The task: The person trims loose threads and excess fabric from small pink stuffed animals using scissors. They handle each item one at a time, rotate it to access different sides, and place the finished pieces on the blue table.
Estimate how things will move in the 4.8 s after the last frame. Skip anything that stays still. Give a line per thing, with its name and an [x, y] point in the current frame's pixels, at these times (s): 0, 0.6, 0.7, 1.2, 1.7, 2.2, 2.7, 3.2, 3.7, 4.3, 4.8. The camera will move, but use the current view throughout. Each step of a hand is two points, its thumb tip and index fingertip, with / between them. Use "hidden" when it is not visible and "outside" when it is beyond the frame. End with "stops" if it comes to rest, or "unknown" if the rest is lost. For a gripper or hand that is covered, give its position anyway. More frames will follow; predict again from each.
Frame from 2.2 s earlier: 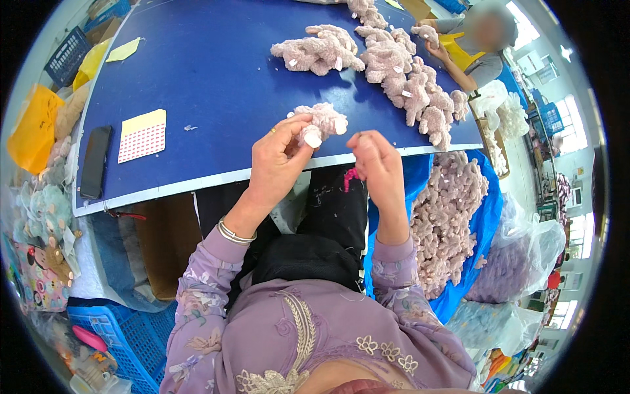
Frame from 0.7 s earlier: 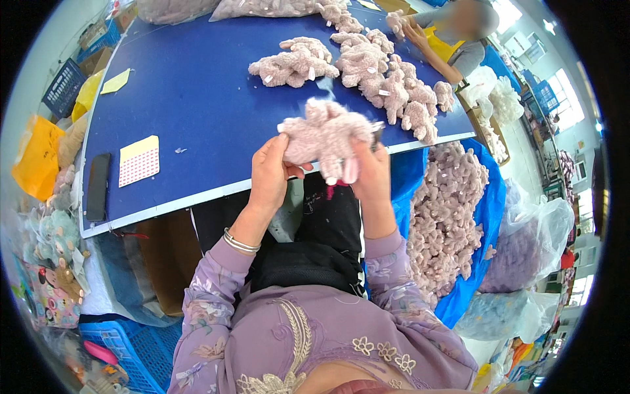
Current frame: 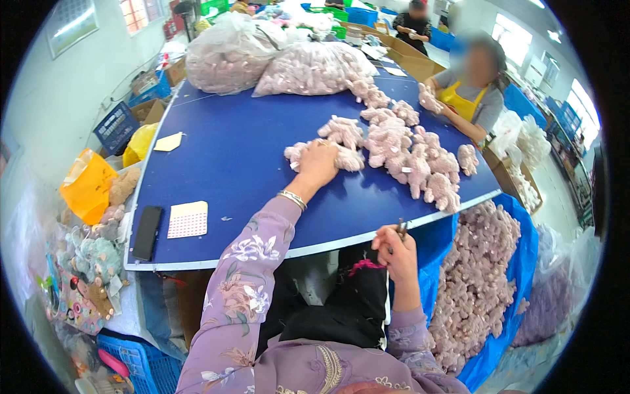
black thread snips with pink cord: [402, 232] [398, 224] [388, 231] [388, 232] [384, 237] [386, 237] [370, 242] [375, 254] [381, 249] [369, 255] [379, 242]
small pink plush animal: [341, 158] [351, 212] [354, 230] [345, 220] [333, 220] [339, 226] [338, 229] [337, 233] [340, 228] stops
left hand: [334, 166]/[332, 152] [344, 215]/[347, 209] [351, 227]/[352, 221] [330, 218]/[334, 200] [342, 229]/[344, 208] [345, 237]/[347, 215] [345, 240]/[345, 222] [328, 227]/[341, 224] [332, 223]/[345, 228] [336, 227]/[344, 225] [347, 225]/[356, 227]
right hand: [390, 228]/[378, 232] [383, 226]/[382, 210] [369, 234]/[369, 218] [367, 230]/[365, 224] [365, 238]/[368, 230] [364, 241]/[369, 232] [360, 246]/[367, 236] [369, 255]/[372, 246] [365, 254]/[373, 241] [353, 258]/[360, 247] [357, 244]/[363, 231]

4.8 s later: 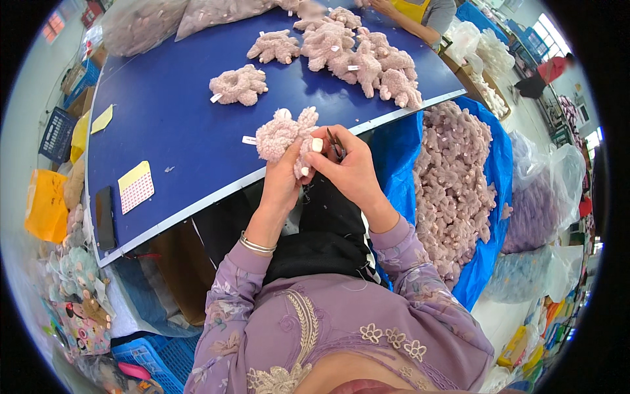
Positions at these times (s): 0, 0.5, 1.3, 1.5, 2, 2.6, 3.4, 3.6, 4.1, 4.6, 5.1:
black thread snips with pink cord: [336, 149] [362, 144] [350, 141] [354, 137] [363, 127] [322, 130] [325, 134] [324, 136] [329, 137] [355, 126] [332, 122]
small pink plush animal: [288, 139] [274, 131] [315, 142] [435, 104] hidden hidden hidden hidden hidden hidden hidden
small pink plush animal: [238, 86] [238, 86] [238, 86] [238, 86] [277, 106] [290, 131] [292, 130] stops
left hand: [296, 138]/[308, 138] [276, 129]/[288, 128] [322, 147]/[321, 144] [287, 107]/[283, 109] [268, 120]/[263, 103] [291, 151]/[285, 136] [294, 145]/[283, 135] [294, 145]/[283, 135] [292, 145]/[284, 135] [289, 147]/[282, 137] [288, 148]/[281, 136]
right hand: [311, 155]/[314, 139] [332, 147]/[337, 135] [330, 154]/[327, 143] [435, 125]/[416, 110] [341, 129]/[339, 126] [312, 134]/[314, 129] [318, 142]/[318, 134] [321, 140]/[321, 130] [321, 143]/[324, 134] [336, 137]/[338, 131] [323, 130]/[325, 121]

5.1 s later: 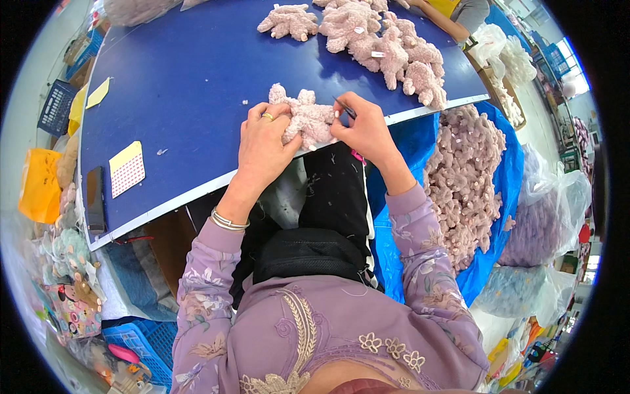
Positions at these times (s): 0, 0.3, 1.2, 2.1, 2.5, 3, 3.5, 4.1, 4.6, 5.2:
black thread snips with pink cord: [348, 112] [365, 123] [361, 124] [363, 126] [321, 151] [321, 149] [329, 144] [318, 137] [315, 140] [305, 145]
small pink plush animal: [305, 117] [311, 120] [314, 110] [306, 119] [307, 113] [304, 111] [296, 117] [293, 116] [285, 121] [286, 116]
left hand: [294, 135]/[289, 122] [293, 138]/[291, 122] [340, 136]/[336, 132] [293, 127]/[292, 128] [293, 135]/[293, 137] [294, 140]/[294, 143] [269, 127]/[268, 127] [274, 110]/[274, 113] [267, 99]/[270, 108] [264, 111]/[265, 119]
right hand: [336, 120]/[340, 110] [348, 128]/[355, 122] [342, 131]/[346, 123] [360, 115]/[346, 138] [322, 134]/[314, 161] [323, 131]/[315, 155] [333, 126]/[317, 152] [319, 119]/[307, 144] [315, 122]/[311, 151] [303, 125]/[303, 155]

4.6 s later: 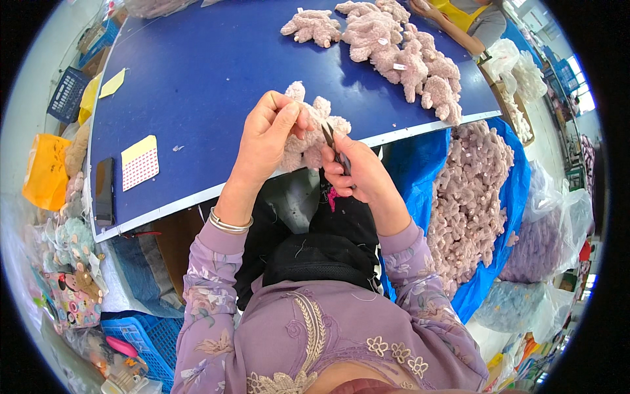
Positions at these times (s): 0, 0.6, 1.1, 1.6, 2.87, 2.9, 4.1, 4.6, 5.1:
black thread snips with pink cord: [336, 149] [326, 153] [324, 152] [328, 143] [344, 144] [357, 119] [382, 129] [388, 135] [376, 187]
small pink plush animal: [310, 128] [311, 123] [306, 124] [303, 125] [297, 119] [297, 119] [359, 141] stops
left hand: [293, 105]/[295, 113] [290, 116]/[289, 124] [288, 119]/[289, 128] [285, 126]/[282, 130] [273, 154]/[269, 157] [269, 145]/[267, 146] [356, 150]/[356, 141] [346, 142]/[342, 140] [346, 138]/[344, 138]
right hand: [337, 131]/[332, 159] [325, 133]/[323, 163] [322, 130]/[319, 157] [332, 122]/[323, 149] [347, 120]/[332, 140] [343, 121]/[332, 134] [366, 135]/[359, 128] [395, 126]/[377, 132] [381, 167]/[363, 189]

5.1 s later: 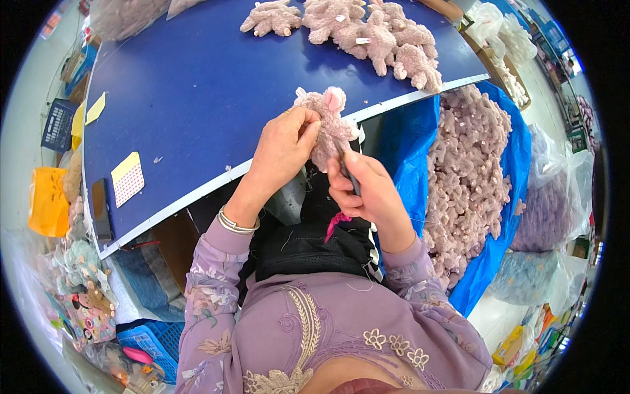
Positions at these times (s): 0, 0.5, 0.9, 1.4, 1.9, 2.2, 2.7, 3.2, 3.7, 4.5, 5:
black thread snips with pink cord: [348, 169] [336, 153] [334, 153] [353, 162] [411, 120] [463, 101] [366, 143] [347, 123] [388, 111] [378, 114] [395, 97]
small pink plush animal: [328, 126] [328, 117] [327, 117] [328, 122] [361, 112] [552, 206] hidden hidden hidden hidden hidden
small pink plush animal: [416, 67] [416, 67] [416, 67] [416, 67] [416, 67] [416, 67] [328, 129] [309, 136] [297, 132] [290, 131] [294, 95]
left hand: [314, 124]/[313, 124] [317, 126]/[315, 124] [316, 126]/[315, 124] [317, 129]/[315, 127] [310, 130]/[314, 137] [304, 128]/[309, 132] [328, 130]/[330, 121] [301, 122]/[311, 119] [287, 119]/[295, 114] [284, 125]/[286, 122] [292, 92]/[304, 85]
right hand: [350, 148]/[334, 174] [338, 138]/[331, 160] [338, 139]/[329, 161] [359, 134]/[343, 157] [401, 124]/[392, 121] [453, 92]/[451, 85] [356, 142]/[358, 126] [332, 125]/[339, 116] [357, 115]/[357, 115] [350, 120]/[354, 111] [382, 94]/[371, 100]

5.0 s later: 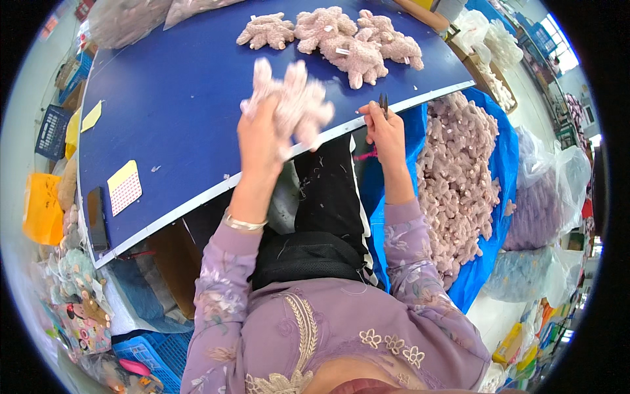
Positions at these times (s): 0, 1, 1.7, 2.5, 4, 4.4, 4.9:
black thread snips with pink cord: [384, 106] [380, 104] [337, 115] [324, 122] [323, 126] [312, 138] [333, 126]
small pink plush animal: [359, 59] [334, 102] [296, 107] [297, 114] [276, 123] [276, 117] [283, 123]
left hand: [289, 103]/[300, 97] [324, 132]/[320, 103] [301, 128]/[290, 104] [303, 129]/[301, 120] [273, 123]/[275, 113] [277, 121]/[279, 111] [277, 122]/[282, 116]
right hand: [371, 104]/[361, 110] [371, 100]/[358, 102] [317, 114]/[319, 106] [314, 122]/[316, 118] [305, 134]/[307, 144] [300, 139]/[302, 128] [309, 135]/[309, 137]

